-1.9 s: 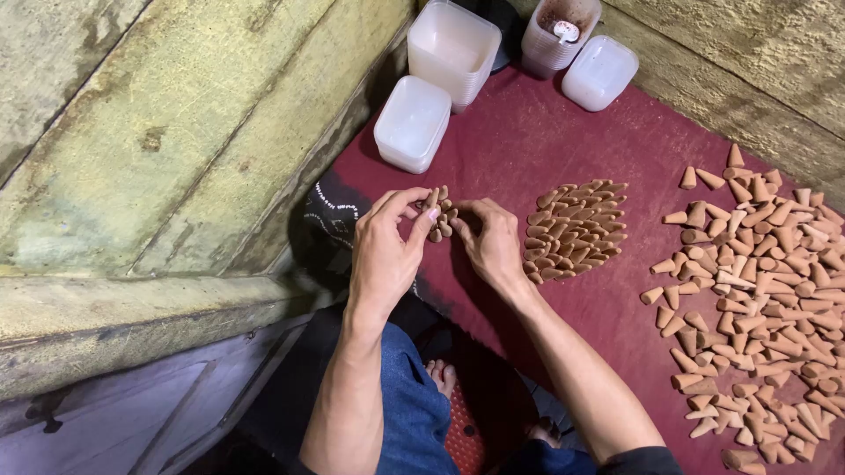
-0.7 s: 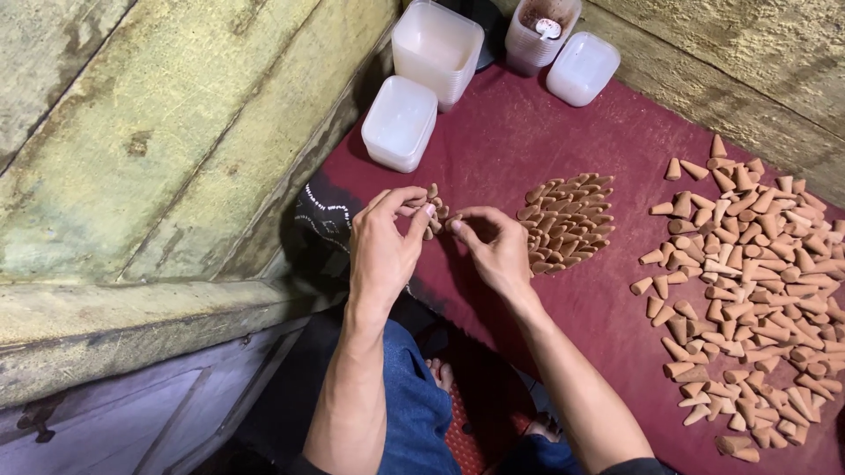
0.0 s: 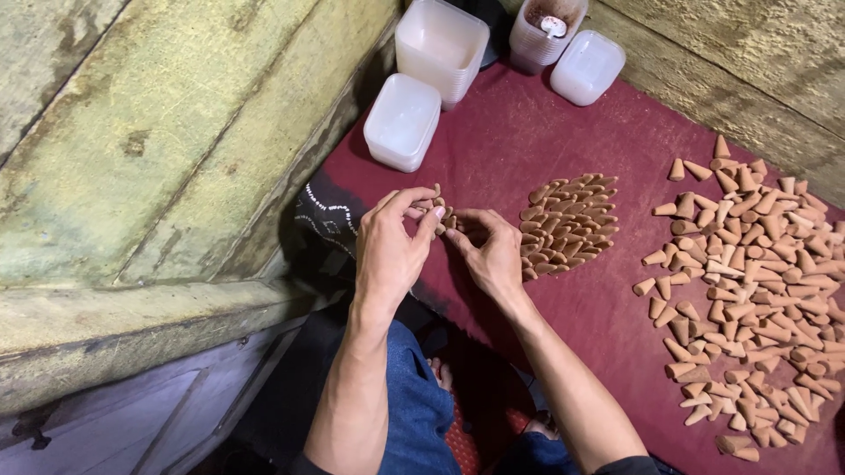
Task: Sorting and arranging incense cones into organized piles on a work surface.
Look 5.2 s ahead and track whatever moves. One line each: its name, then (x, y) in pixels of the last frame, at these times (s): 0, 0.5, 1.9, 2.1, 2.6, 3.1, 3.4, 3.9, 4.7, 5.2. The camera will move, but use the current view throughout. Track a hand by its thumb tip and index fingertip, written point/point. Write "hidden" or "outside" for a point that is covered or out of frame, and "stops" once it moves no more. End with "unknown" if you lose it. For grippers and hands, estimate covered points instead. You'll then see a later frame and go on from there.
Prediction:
tan incense cone: hidden hidden hidden (729, 255) (545, 189) (434, 172) (428, 170) (437, 176) (455, 184) (459, 188)
tan incense cone: hidden hidden hidden (721, 261) (672, 273) (473, 188) (449, 186) (447, 190) hidden hidden
left hand: (442, 209)/(439, 194) (521, 227)/(518, 210) (743, 273)/(745, 266) (718, 263)/(729, 247) (542, 193)/(548, 180) (433, 177)/(437, 165) (426, 175)/(431, 164) (434, 177)/(440, 168) (453, 188)/(459, 178) (453, 190)/(458, 181)
right hand: (447, 231)/(453, 215) (553, 261)/(564, 237) (702, 285)/(709, 284) (706, 285)/(712, 286) (670, 282)/(670, 265) (471, 195)/(470, 184) (451, 192)/(450, 182) (445, 195)/(446, 184) (459, 208)/(461, 175) (450, 202)/(456, 184)

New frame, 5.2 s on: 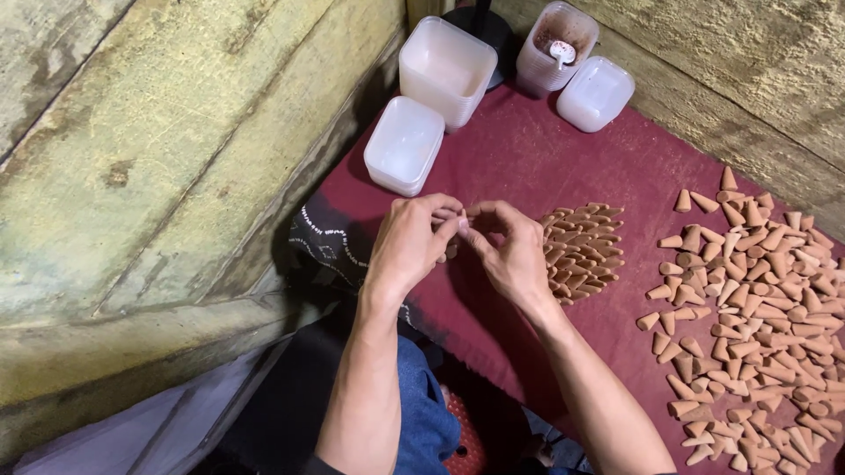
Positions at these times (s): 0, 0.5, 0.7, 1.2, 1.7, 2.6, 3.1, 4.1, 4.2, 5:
left hand: (457, 219)/(462, 208) (399, 226)/(407, 222) (400, 231)/(409, 223) (400, 229)/(409, 220) (405, 225)/(413, 214) (425, 214)/(420, 191) (640, 288)/(647, 278) (738, 300)/(726, 285) (728, 310)/(726, 298) (732, 310)/(739, 299)
right hand: (453, 231)/(460, 212) (452, 230)/(455, 217) (454, 232)/(454, 218) (452, 236)/(453, 218) (456, 234)/(456, 219) (487, 248)/(486, 223) (716, 329)/(731, 307) (715, 317)/(739, 296) (716, 316)/(735, 296) (750, 317)/(759, 304)

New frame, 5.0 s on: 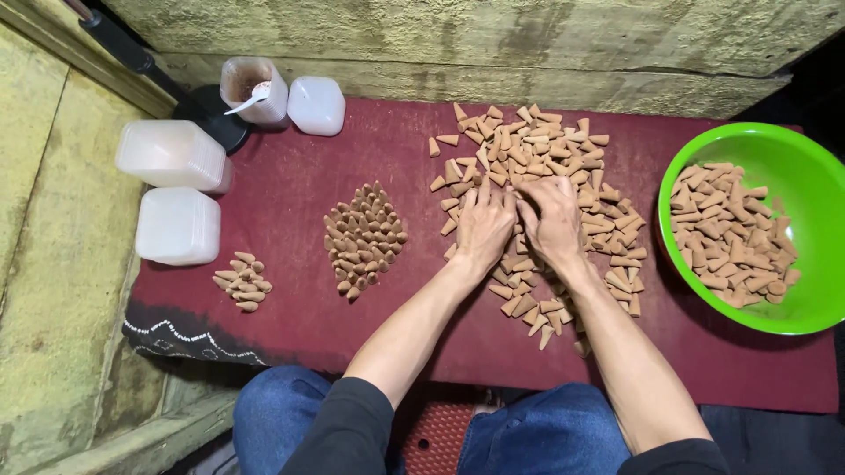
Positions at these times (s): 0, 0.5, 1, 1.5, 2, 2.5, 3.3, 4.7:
tan incense cone: hidden (465, 215) (219, 280) (155, 291) (152, 288) (160, 285) (184, 279) hidden
tan incense cone: hidden (512, 195) (309, 276) (255, 275) (255, 271) (258, 270) hidden hidden
left hand: (506, 205)/(507, 194) (462, 225)/(470, 210) (221, 288)/(216, 273) (157, 298)/(153, 282) (151, 294)/(152, 281) (161, 290)/(161, 277) (189, 289)/(189, 276) (207, 295)/(210, 281)
right hand: (521, 203)/(518, 190) (510, 206)/(520, 178) (308, 287)/(303, 269) (258, 280)/(256, 269) (257, 276)/(256, 264) (258, 275)/(256, 264) (248, 285)/(239, 265) (281, 292)/(269, 280)

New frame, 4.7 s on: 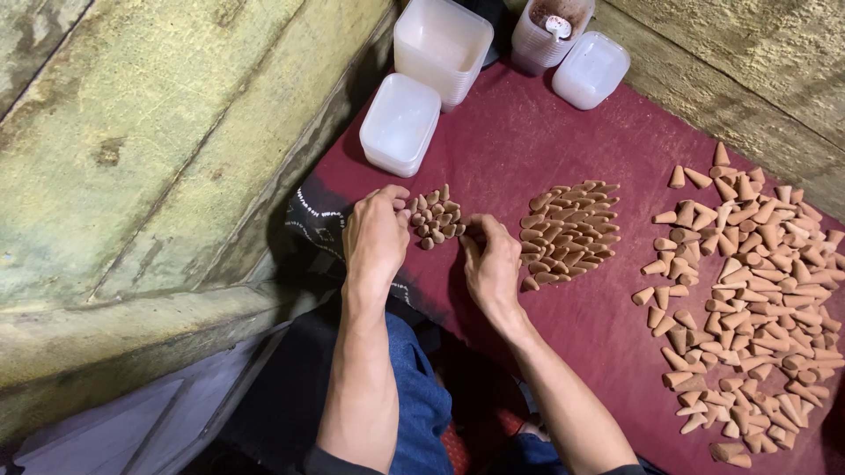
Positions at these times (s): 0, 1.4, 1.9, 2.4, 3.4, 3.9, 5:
left hand: (406, 213)/(410, 199) (546, 226)/(547, 212) unknown
right hand: (462, 243)/(460, 227) (611, 312)/(623, 283) (770, 318)/(803, 302) (725, 305)/(750, 301) (716, 298)/(743, 292) (712, 302)/(743, 285) (702, 299)/(718, 293)

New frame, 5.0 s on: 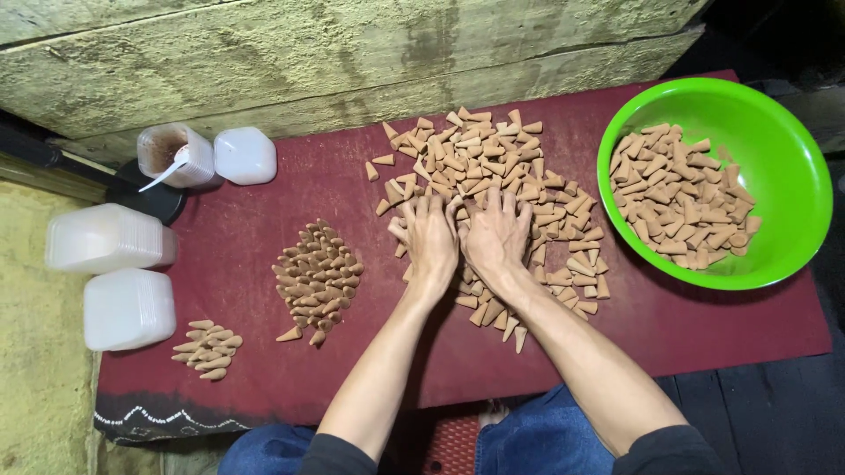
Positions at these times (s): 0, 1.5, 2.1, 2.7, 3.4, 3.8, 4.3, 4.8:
pale tan incense cone: hidden (152, 395) (155, 402) (156, 405) (159, 404) (173, 397) (172, 398) (227, 384)
tan incense cone: hidden (252, 346) (226, 366) (221, 374) (225, 376) (226, 375) (227, 373) (233, 373)
left hand: (454, 210)/(449, 210) (151, 397)/(147, 393) (148, 404)/(153, 395) (154, 404)/(153, 401) (156, 403)/(154, 399) (174, 398)/(176, 395) (167, 400)/(170, 388) (223, 398)/(225, 389)
right hand: (465, 231)/(473, 217) (240, 359)/(237, 350) (217, 372)/(210, 367) (209, 383)/(204, 378) (214, 388)/(211, 379) (198, 402)/(189, 381) (218, 383)/(209, 375) (228, 383)/(216, 374)

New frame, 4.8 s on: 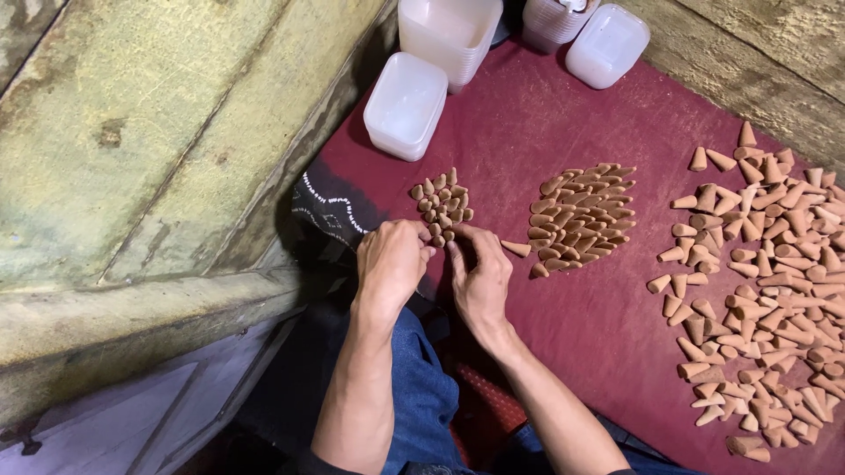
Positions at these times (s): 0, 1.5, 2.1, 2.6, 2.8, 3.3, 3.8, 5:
tan incense cone: (518, 248) (535, 256) (541, 255) hidden hidden hidden hidden hidden
left hand: (429, 251)/(429, 243) (517, 294)/(520, 260) (526, 295)/(524, 265) (546, 282)/(552, 259) (608, 300)/(617, 287) (702, 382)/(709, 371) (718, 410)/(719, 395) (638, 314)/(652, 308)
right hand: (450, 243)/(451, 229) (540, 269)/(537, 262) (542, 269)/(538, 261) (666, 295)/(668, 281) (762, 328)/(777, 312) (777, 396)/(788, 378) (707, 432)/(720, 420) (690, 375)/(677, 338)

